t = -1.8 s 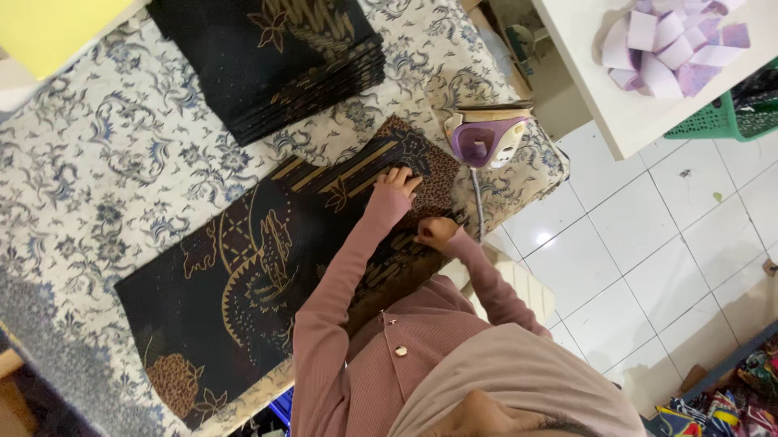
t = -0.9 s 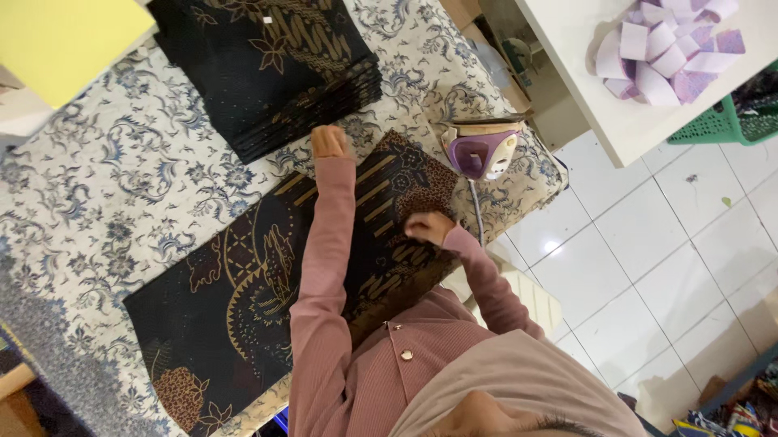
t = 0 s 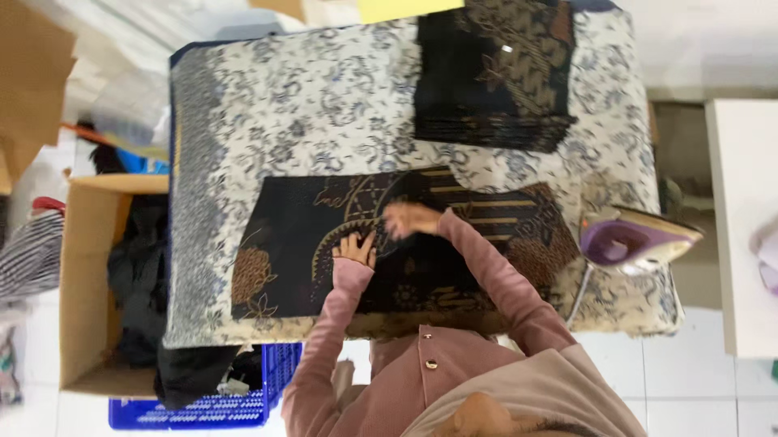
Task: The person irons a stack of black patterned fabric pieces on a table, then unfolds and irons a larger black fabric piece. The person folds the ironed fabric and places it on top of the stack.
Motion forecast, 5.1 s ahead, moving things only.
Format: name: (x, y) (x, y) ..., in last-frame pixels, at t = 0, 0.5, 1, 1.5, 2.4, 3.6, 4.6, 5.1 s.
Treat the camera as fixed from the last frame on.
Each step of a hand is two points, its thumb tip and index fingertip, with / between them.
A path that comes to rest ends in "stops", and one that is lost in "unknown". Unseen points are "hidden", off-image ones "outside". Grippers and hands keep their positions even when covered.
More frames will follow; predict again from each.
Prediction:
plain black fabric piece: (194, 370) (194, 370) (178, 284) (212, 179) (462, 275) (257, 228) (388, 275) (388, 240)
left hand: (362, 244)/(361, 231) (148, 319)/(148, 321) (161, 261)/(153, 265) (191, 171)/(188, 160) (428, 288)/(443, 281) (57, 271)/(28, 268) (223, 222)/(224, 215) (259, 173)/(250, 176)
right hand: (404, 217)/(395, 199) (424, 204)/(423, 197) (432, 191)/(430, 187) (427, 203)/(426, 192) (565, 266)/(560, 272) (479, 294)/(478, 269) (595, 211)/(593, 216) (533, 186)/(563, 184)

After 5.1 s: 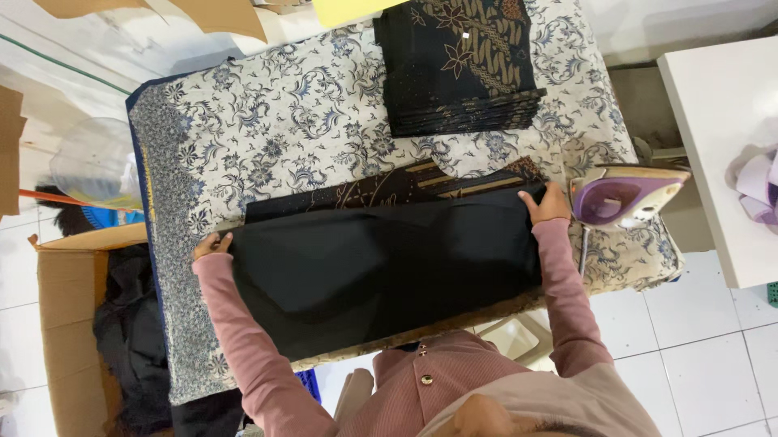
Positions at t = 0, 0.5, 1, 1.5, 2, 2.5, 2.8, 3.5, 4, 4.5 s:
plain black fabric piece: (383, 269) (389, 263) (387, 257) (389, 260) (388, 256) (393, 259) (394, 257) (391, 257) (389, 251) (390, 250)
left hand: (235, 228)/(226, 232) (249, 230)/(241, 222) (293, 240)/(276, 216) (301, 241)/(278, 216) (333, 242)/(318, 219) (337, 236)/(319, 209) (302, 232)/(283, 214) (264, 228)/(256, 217) (276, 225)/(257, 209) (281, 228)/(259, 210)
right hand: (519, 191)/(548, 184) (511, 196)/(524, 182) (419, 222)/(421, 195) (407, 218)/(409, 188) (379, 237)/(382, 213) (353, 238)/(345, 208) (363, 227)/(364, 195) (414, 206)/(422, 181) (494, 187)/(518, 163) (493, 193)/(519, 173)

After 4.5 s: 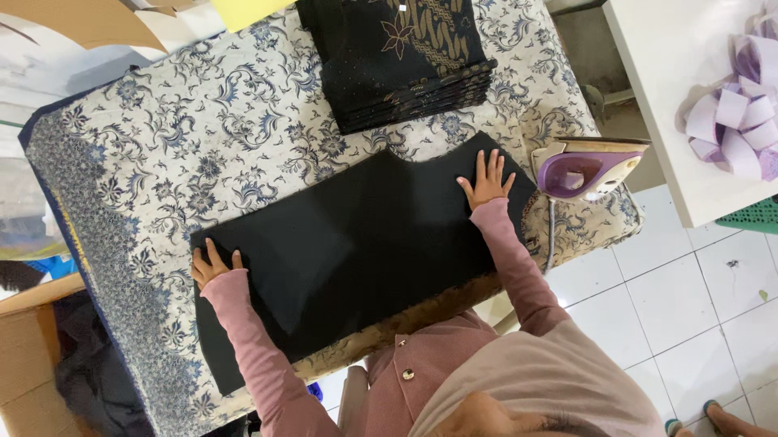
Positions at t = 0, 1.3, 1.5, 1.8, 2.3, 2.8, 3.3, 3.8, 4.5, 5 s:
left hand: (238, 254)/(208, 241) (282, 348)/(249, 347) (283, 350)/(249, 349) (283, 350)/(250, 350) (354, 345)/(328, 328) (274, 357)/(243, 357) (262, 364)/(229, 371) (280, 261)/(262, 253) (222, 233)/(204, 226) (221, 230)/(206, 223)
right hand: (459, 178)/(483, 152) (520, 244)/(550, 216) (523, 245)/(551, 216) (536, 245)/(550, 221) (438, 320)/(430, 300) (408, 326)/(398, 304) (408, 330)/(398, 306) (430, 227)/(431, 207) (480, 169)/(492, 150) (543, 206)/(561, 203)

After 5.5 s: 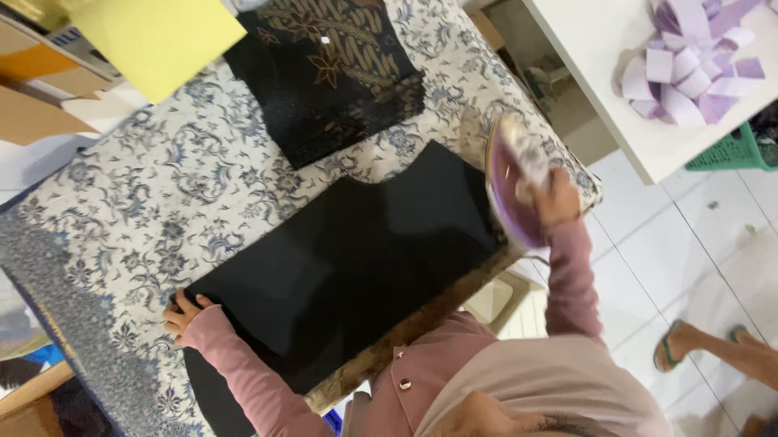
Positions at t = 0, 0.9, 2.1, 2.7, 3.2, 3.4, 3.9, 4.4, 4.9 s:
purple and white iron: (518, 182) (497, 196) (502, 206) (496, 243) (478, 173) (477, 173) (544, 154) (543, 195) (544, 173)
left hand: (199, 296)/(178, 291) (204, 280)/(174, 279) (453, 257)/(455, 240) (426, 246)/(427, 231) (428, 252)/(429, 237) (435, 247)/(436, 232) (492, 246)/(488, 224) (479, 224)/(472, 221) (447, 211)/(434, 196)
right hand: (528, 186)/(548, 177) (503, 192)/(518, 175) (505, 207)/(512, 187) (493, 239)/(508, 228) (472, 167)/(483, 142) (471, 170)/(480, 145) (539, 170)/(564, 160) (534, 204)/(558, 198) (471, 230)/(480, 211)

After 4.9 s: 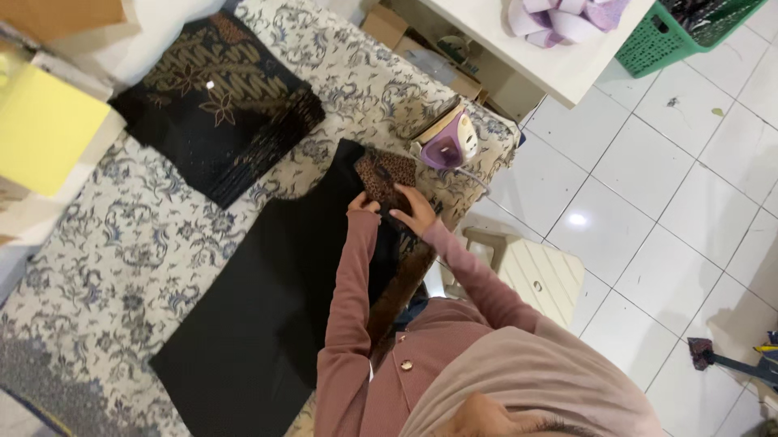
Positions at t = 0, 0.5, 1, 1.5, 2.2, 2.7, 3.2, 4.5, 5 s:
plain black fabric piece: (267, 310) (267, 310) (204, 411) (142, 377) (151, 372) (151, 379) (151, 379) hidden hidden
black and gold patterned fabric piece: (387, 174) (379, 168) (316, 255) (280, 305) (275, 310) (270, 325) (270, 325) (344, 420) (131, 73)
left hand: (375, 201)/(361, 192) (379, 187)/(369, 189) (251, 299)/(249, 305) outside outside outside (298, 301)/(257, 300) outside outside
right hand: (395, 215)/(397, 193) (398, 208)/(412, 202) (410, 237)/(408, 228) (333, 297)/(326, 286) (324, 302)/(325, 297) (309, 300)/(308, 292) (265, 279)/(263, 277) (404, 333)/(399, 310) outside

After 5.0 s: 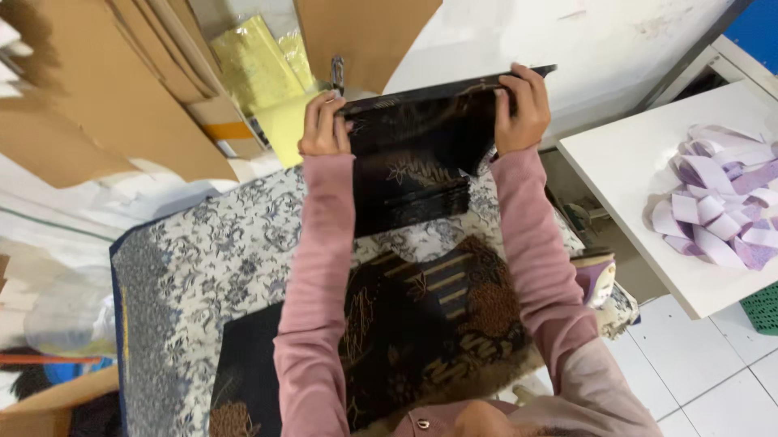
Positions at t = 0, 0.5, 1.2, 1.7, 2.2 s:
black and gold patterned fabric piece: (423, 131) (398, 154) (396, 164) stops
left hand: (338, 122)/(342, 111) (370, 198)/(372, 192) (366, 221)/(364, 210) (286, 363)/(302, 339) outside/(237, 433)
right hand: (500, 95)/(498, 87) (447, 182)/(444, 169) (441, 216)/(440, 195) (462, 317)/(471, 295) (434, 351)/(441, 321)

